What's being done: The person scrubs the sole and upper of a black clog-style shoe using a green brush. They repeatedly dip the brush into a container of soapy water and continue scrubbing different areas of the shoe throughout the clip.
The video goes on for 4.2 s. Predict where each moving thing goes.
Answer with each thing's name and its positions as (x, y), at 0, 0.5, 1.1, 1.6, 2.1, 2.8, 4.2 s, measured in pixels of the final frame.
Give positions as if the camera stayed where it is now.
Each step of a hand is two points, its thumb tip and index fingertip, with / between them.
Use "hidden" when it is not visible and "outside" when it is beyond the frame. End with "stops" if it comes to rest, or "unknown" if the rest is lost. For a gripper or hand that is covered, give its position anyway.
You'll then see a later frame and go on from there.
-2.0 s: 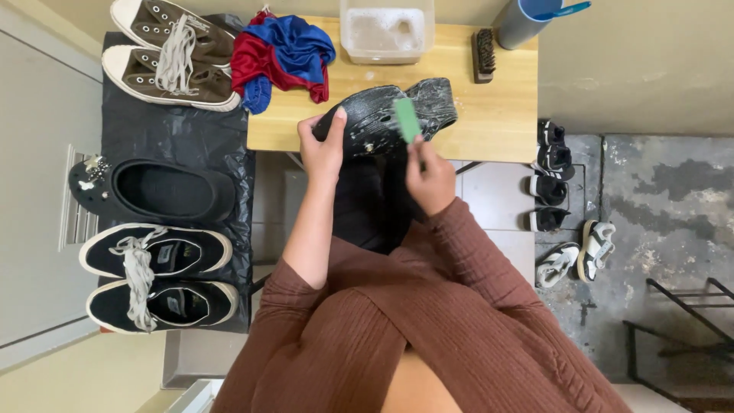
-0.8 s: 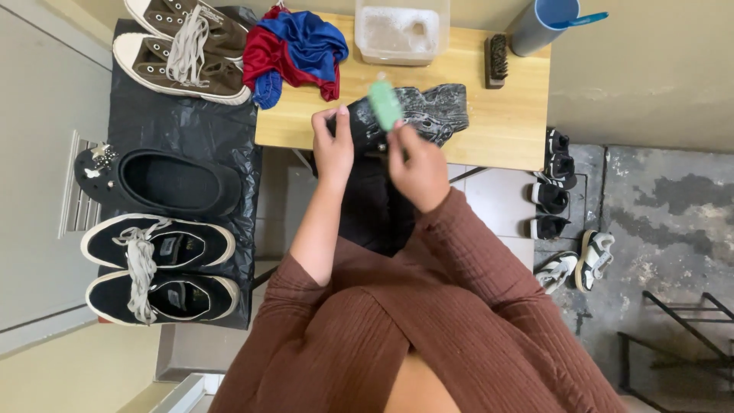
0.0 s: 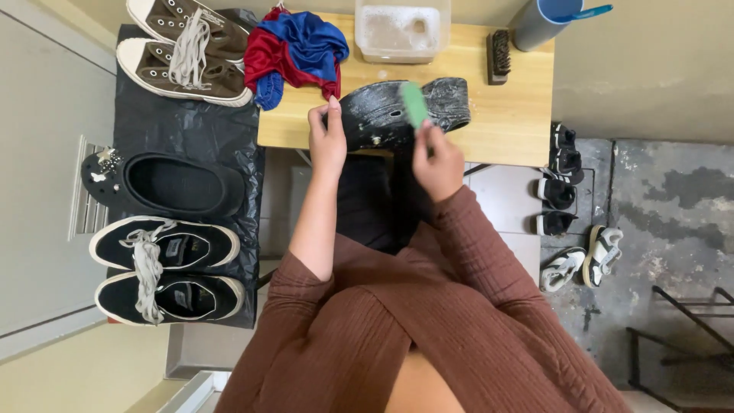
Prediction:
black platform clog with heel strap: (397, 115) (397, 116) (406, 107) (413, 107) (418, 105) (422, 111) (410, 104)
green scrub brush: (419, 116) (424, 123) (495, 92) (431, 104) (418, 117) (458, 91) (423, 128)
left hand: (333, 99)/(331, 106) (332, 101)/(330, 108) (384, 145)/(348, 95) (394, 123)/(350, 113) (398, 123)/(344, 115) (407, 135)/(353, 111) (385, 116)/(343, 113)
right hand: (421, 132)/(421, 142) (426, 142)/(427, 145) (497, 104)/(495, 108) (427, 127)/(432, 119) (414, 152)/(425, 126) (455, 118)/(459, 114) (425, 146)/(425, 139)

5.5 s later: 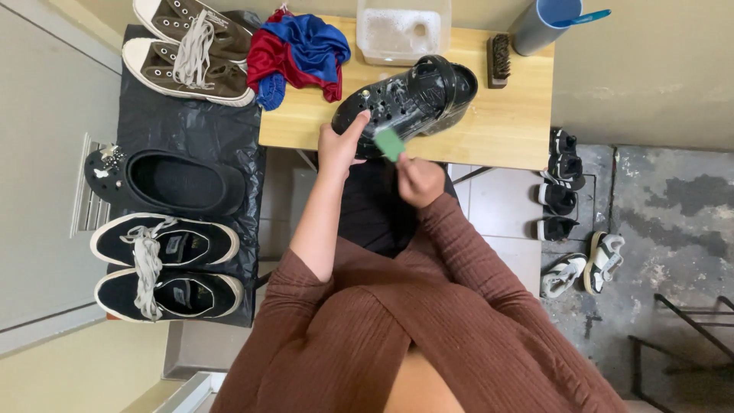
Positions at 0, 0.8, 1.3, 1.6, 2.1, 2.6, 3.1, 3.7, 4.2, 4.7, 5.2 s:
green scrub brush: (396, 150) (455, 92) (448, 99) (437, 111) (440, 109) (487, 96) (490, 102) (474, 112) (423, 112) (419, 98) (438, 120)
left hand: (372, 111)/(343, 126) (394, 133)/(348, 111) (379, 132)/(341, 106) (376, 136)/(339, 107) (376, 142)/(339, 103) (372, 144)/(338, 103) (373, 142)/(337, 101) (348, 105)/(329, 92) (365, 142)/(335, 81) stops
right hand: (399, 161)/(401, 163) (456, 108)/(458, 105) (448, 113)/(453, 114) (440, 122)/(440, 122) (448, 123)/(443, 118) (489, 108)/(489, 109) (492, 113)/(491, 115) (488, 117)/(488, 111) (441, 111)/(441, 108) (434, 103)/(439, 101) (448, 124)/(452, 121)

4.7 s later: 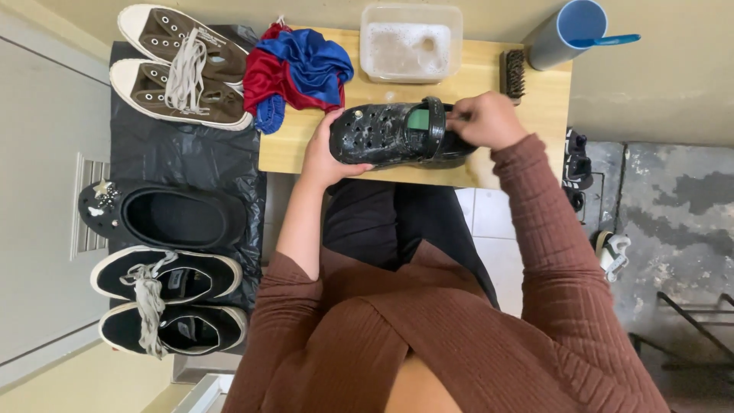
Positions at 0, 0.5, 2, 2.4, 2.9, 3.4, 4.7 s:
black platform clog with heel strap: (400, 133) (403, 137) (415, 135) (416, 137) (416, 137) (413, 136) (409, 132)
green scrub brush: (427, 119) (448, 146) (428, 157) (480, 137) (459, 147) (495, 115) (487, 135)
left hand: (371, 171)/(341, 109) (370, 172)/(341, 109) (392, 182)/(348, 144) (389, 183)/(347, 140) (385, 180)/(351, 133) (386, 177)/(349, 129) (380, 169)/(351, 126)
right hand: (443, 125)/(448, 123) (458, 150)/(463, 147) (436, 174)/(439, 188) (477, 155)/(474, 165) (459, 168)/(459, 180) (493, 130)/(491, 136) (481, 152)/(479, 161)

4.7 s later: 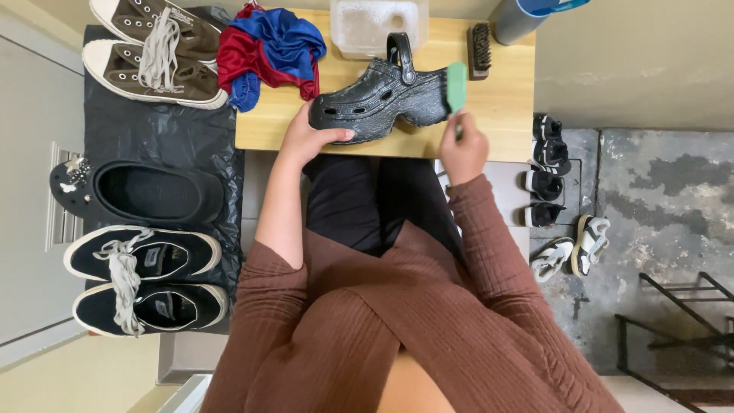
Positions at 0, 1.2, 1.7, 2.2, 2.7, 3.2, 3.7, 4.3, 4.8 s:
green scrub brush: (456, 100) (356, 114) (368, 98) (398, 99) (386, 144) (457, 115) (470, 103) (467, 88) (466, 104)
left hand: (355, 136)/(326, 98) (358, 136)/(320, 92) (357, 137)/(319, 91) (355, 138)/(318, 93) (355, 139)/(318, 85) (357, 136)/(323, 85) (357, 139)/(323, 88) (355, 137)/(323, 86) (344, 149)/(331, 87)
right hand: (452, 117)/(451, 126) (367, 136)/(369, 131) (368, 120)/(374, 122) (402, 117)/(406, 120) (398, 158)/(400, 169) (454, 132)/(453, 142) (470, 116)/(469, 121) (464, 105)/(463, 113) (464, 122)/(467, 137)

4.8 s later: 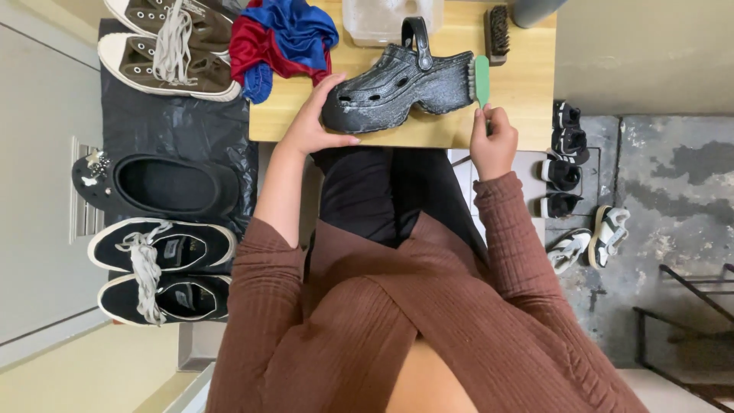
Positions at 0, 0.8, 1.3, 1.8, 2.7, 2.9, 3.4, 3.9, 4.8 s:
black platform clog with heel strap: (398, 88) (405, 92) (404, 103) (410, 99) (411, 104) (389, 107) (372, 100) (373, 97) (380, 97)
green scrub brush: (483, 93) (371, 137) (465, 92) (414, 104) (471, 40) (441, 9) (434, 1) (434, 15) (369, 89)
left hand: (358, 140)/(345, 76) (371, 138)/(358, 82) (369, 107)/(345, 86) (379, 114)/(327, 58) (396, 151)/(366, 83) (377, 157)/(340, 83) (351, 150)/(314, 76) (356, 150)/(314, 77) (371, 145)/(325, 75)
right hand: (480, 112)/(483, 127) (381, 159)/(386, 166) (465, 117)/(463, 119) (411, 128)/(413, 132) (467, 61)/(471, 78) (444, 18)/(451, 27) (440, 16)/(441, 22) (437, 27)/(444, 30) (379, 111)/(389, 119)

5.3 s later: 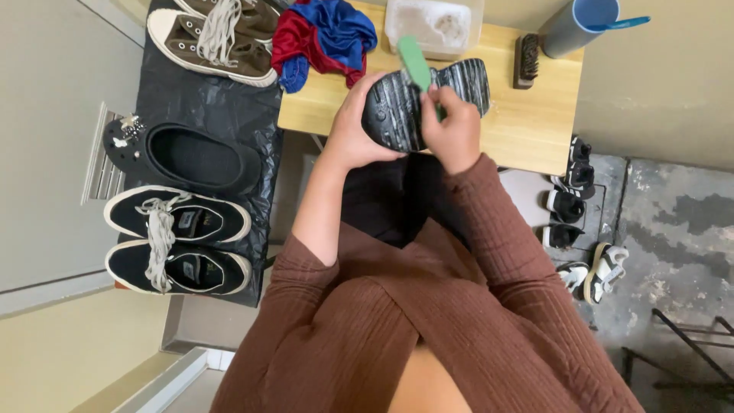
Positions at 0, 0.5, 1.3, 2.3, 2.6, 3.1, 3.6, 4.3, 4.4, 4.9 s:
green scrub brush: (421, 77) (402, 110) (447, 100) (408, 148) (421, 150) (481, 108) (453, 96) (488, 107) (466, 123) (480, 124)
left hand: (406, 158)/(385, 75) (400, 154)/(382, 78) (400, 157)/(380, 79) (403, 150)/(374, 72) (399, 150)/(367, 73) (390, 157)/(371, 74) (387, 154)/(375, 75) (382, 153)/(371, 78) (381, 152)/(369, 77) (378, 150)/(362, 74)
right hand: (423, 95)/(426, 105) (408, 132)/(411, 147) (441, 120)/(441, 127) (414, 171)/(414, 182) (420, 173)/(421, 180) (480, 125)/(479, 131) (452, 114)/(454, 121) (486, 121)/(484, 129) (463, 141)/(462, 149) (477, 141)/(475, 150)

